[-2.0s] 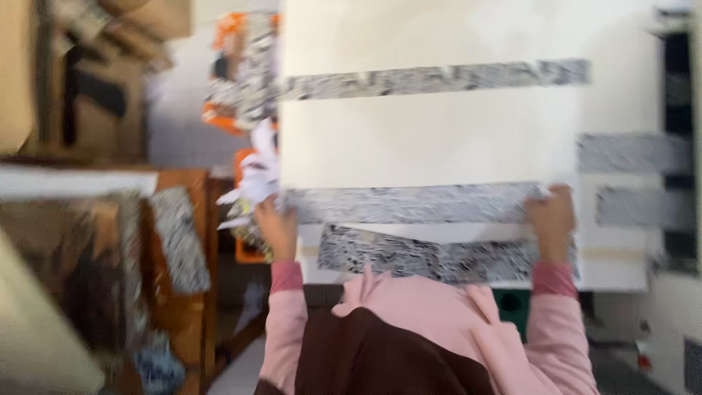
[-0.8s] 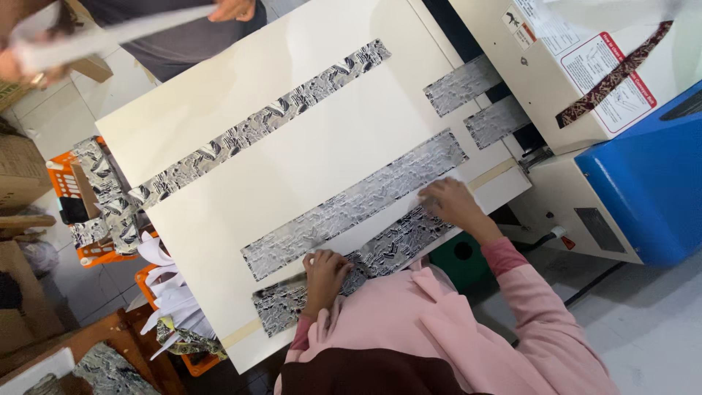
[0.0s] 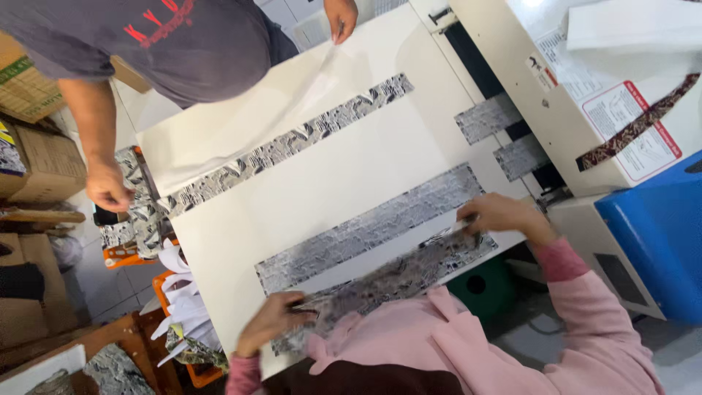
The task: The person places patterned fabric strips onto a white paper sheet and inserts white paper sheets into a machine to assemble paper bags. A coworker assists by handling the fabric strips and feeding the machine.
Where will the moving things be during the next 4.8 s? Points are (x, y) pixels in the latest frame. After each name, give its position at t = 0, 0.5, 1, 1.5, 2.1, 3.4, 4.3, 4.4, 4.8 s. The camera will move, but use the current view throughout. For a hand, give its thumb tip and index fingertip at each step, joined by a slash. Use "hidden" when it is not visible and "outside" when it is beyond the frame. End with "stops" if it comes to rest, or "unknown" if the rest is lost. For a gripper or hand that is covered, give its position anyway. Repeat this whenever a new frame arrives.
patterned fabric strip with white backing: (370, 228) (370, 228) (370, 228) (370, 228) (370, 228) (381, 225) (420, 206) (420, 207) (427, 203)
black-and-grey patterned fabric strip: (389, 276) (323, 213) (314, 204) (386, 276) (355, 295) (337, 189) stops
left hand: (314, 318)/(313, 306) (236, 242)/(236, 244) (237, 268)/(236, 267) (304, 310)/(301, 305) (290, 313)/(295, 311) (330, 279)/(316, 261) (367, 262)/(349, 244) (368, 263)/(350, 244) (383, 261)/(366, 241)
right hand: (466, 230)/(465, 222) (420, 148)/(418, 141) (419, 168)/(420, 162) (481, 243)/(483, 223) (423, 275)/(421, 263) (445, 195)/(476, 173) (466, 169)/(508, 152) (465, 171)/(508, 154) (476, 162)/(522, 147)

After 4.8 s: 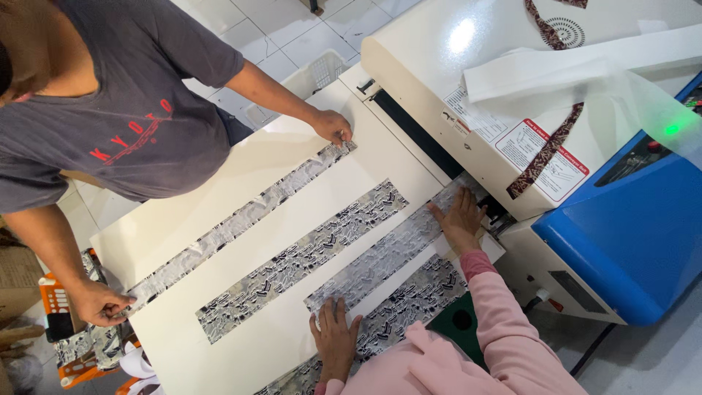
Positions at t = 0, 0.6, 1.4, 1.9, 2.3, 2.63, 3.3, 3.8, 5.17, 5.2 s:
patterned fabric strip with white backing: (393, 248) (398, 246) (406, 227) stops
black-and-grey patterned fabric strip: (303, 260) (303, 260) (303, 260) (303, 260) (303, 260) (303, 260) (303, 260) (303, 260) (359, 211) (358, 211)
translucent white paper strip: (625, 101) (616, 90) (438, 190) (310, 258) (300, 255) (300, 254) (298, 242) (298, 243) (359, 211) (358, 211)
left hand: (360, 316)/(340, 298) (351, 320)/(335, 299) (367, 256)/(371, 253) (227, 326)/(228, 326) (219, 317)/(211, 333) (217, 314)/(209, 322) (209, 305)/(204, 311) (212, 310)/(207, 316) (329, 279)/(311, 262) (330, 280)/(312, 262)
right hand: (426, 203)/(463, 183) (467, 137)/(482, 122) (418, 236)/(414, 229) (401, 185)/(400, 182) (388, 195)/(395, 188) (388, 191)/(399, 175) (385, 184)/(394, 168) (386, 186)/(396, 171) (397, 171)/(430, 149) (397, 171)/(430, 149)

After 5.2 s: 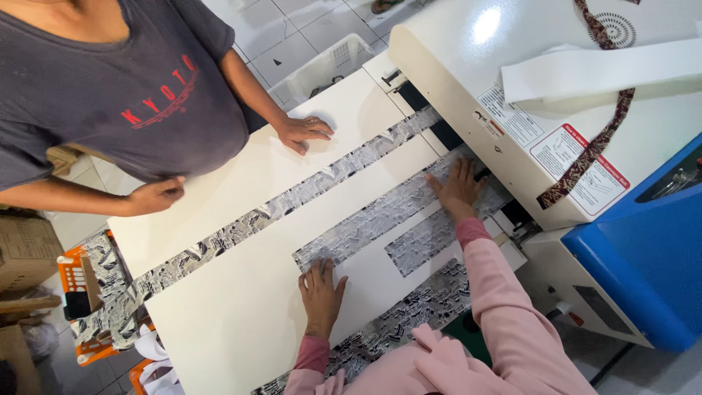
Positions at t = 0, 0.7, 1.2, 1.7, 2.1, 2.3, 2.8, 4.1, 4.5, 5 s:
black-and-grey patterned fabric strip: (384, 335) (384, 335) (373, 333) (323, 322) (289, 331) (294, 333) (276, 347) (290, 337) stops
translucent white paper strip: hidden hidden hidden hidden hidden hidden hidden (529, 75) (545, 94) (453, 187)
left hand: (345, 278)/(328, 259) (368, 331)/(365, 325) (366, 329)/(364, 323) (252, 361)/(250, 361) (202, 380)/(205, 379) (210, 392)/(209, 386) (195, 378)/(187, 369) (213, 394)/(187, 387) (212, 379)/(189, 374) (351, 325)/(360, 287)
right hand: (422, 172)/(458, 150) (392, 237)/(394, 216) (399, 329)/(391, 312) (396, 255)/(405, 255) (368, 242)/(374, 231) (371, 250)/(381, 231) (380, 259)/(384, 245) (535, 64)/(531, 73) (534, 94)/(539, 98) (382, 281)/(372, 273)

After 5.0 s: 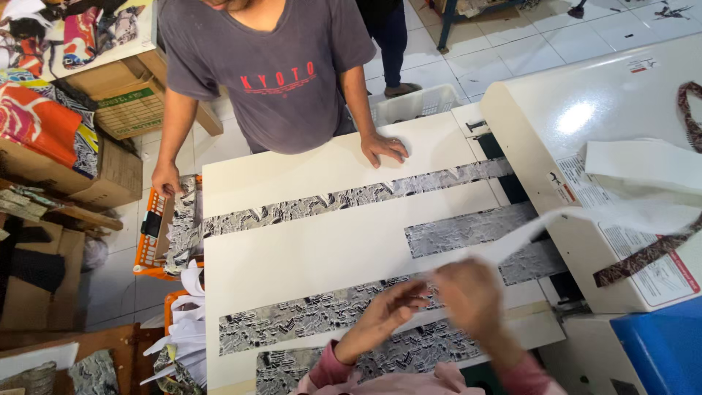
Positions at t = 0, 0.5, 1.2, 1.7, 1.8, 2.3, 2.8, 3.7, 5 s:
black-and-grey patterned fabric strip: (335, 311) (335, 311) (335, 311) (335, 311) (335, 311) (335, 311) (335, 311) (335, 311) (432, 290)
translucent white paper strip: (543, 225) (384, 327) (281, 372) (335, 333) (342, 331) (342, 318) (351, 314) (351, 304) (435, 292)
left hand: (409, 313)/(422, 286) (335, 383)/(341, 367) (231, 375)/(223, 356) (228, 345)/(224, 336) (236, 348)/(232, 339) (233, 344)/(221, 341) (238, 342)/(223, 332) (247, 338)/(225, 329) (378, 344)/(366, 320)
right hand: (443, 289)/(438, 277) (372, 377)/(364, 360) (350, 364)/(349, 347) (462, 327)/(466, 327) (464, 319)/(465, 318) (451, 297)/(463, 284) (455, 291)/(473, 274) (463, 280)/(479, 264) (506, 275)/(545, 265)

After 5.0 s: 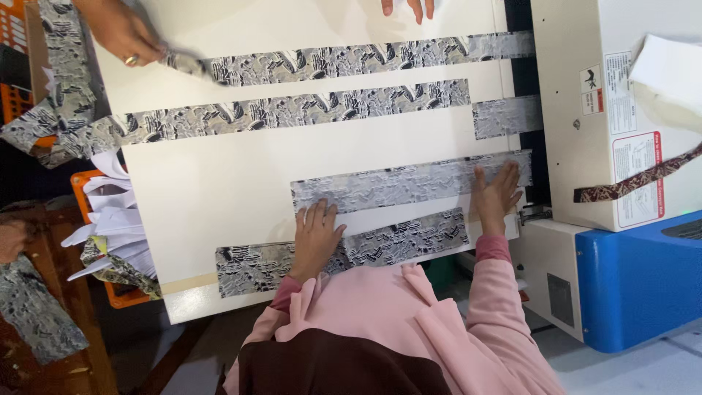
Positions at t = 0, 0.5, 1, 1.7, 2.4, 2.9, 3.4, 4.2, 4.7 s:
black-and-grey patterned fabric strip: (411, 183) (429, 179) (434, 174) (442, 180) stops
translucent white paper strip: (411, 183) (428, 180) (434, 174) (441, 177) stops
black-and-grey patterned fabric strip: (346, 252) (346, 252) (346, 252) (342, 242) (361, 245) (344, 180) (330, 159) (343, 150) (343, 150)
left hand: (343, 227)/(333, 204) (359, 228)/(353, 201) (365, 235)/(361, 217) (356, 234)/(354, 235) (329, 267)/(333, 251) (208, 196)/(208, 191) (208, 174)/(187, 160) (206, 175)/(181, 152) (232, 168)/(211, 143)
right hand: (476, 167)/(512, 160) (487, 159)/(525, 158) (457, 170)/(490, 156) (372, 237)/(369, 215) (414, 253)/(416, 235) (454, 150)/(453, 141) (445, 125)/(457, 112) (650, 66)/(644, 63) outside

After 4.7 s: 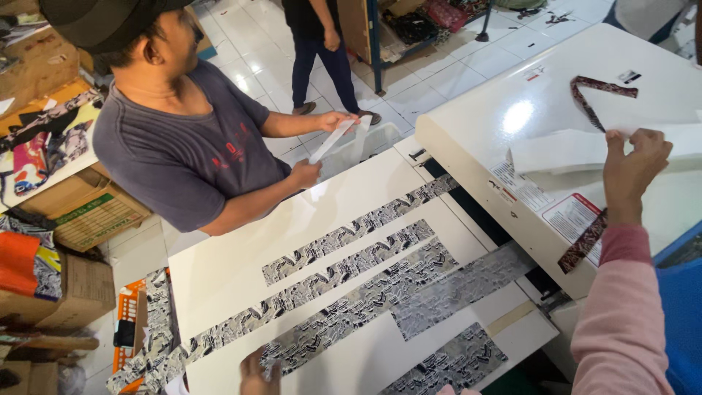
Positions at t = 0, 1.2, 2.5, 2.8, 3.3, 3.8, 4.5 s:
black-and-grey patterned fabric strip: (356, 306) (356, 306) (356, 306) (356, 306) (356, 306) (384, 288) (414, 273)
translucent white paper strip: (609, 148) (431, 301) (358, 310) (365, 297) (361, 303) (386, 291) (414, 275)
left hand: (280, 359)/(261, 341) (323, 356)/(327, 353) (265, 367)/(259, 372) (263, 358)/(259, 361) (262, 364)/(259, 366) (326, 367)/(313, 354) (361, 347)/(348, 329)
right hand: (611, 141)/(619, 141) (495, 262)/(493, 257) (450, 253)/(458, 238) (449, 247)/(459, 230) (450, 245)/(456, 236) (429, 260)/(457, 239) (453, 242)/(489, 222)

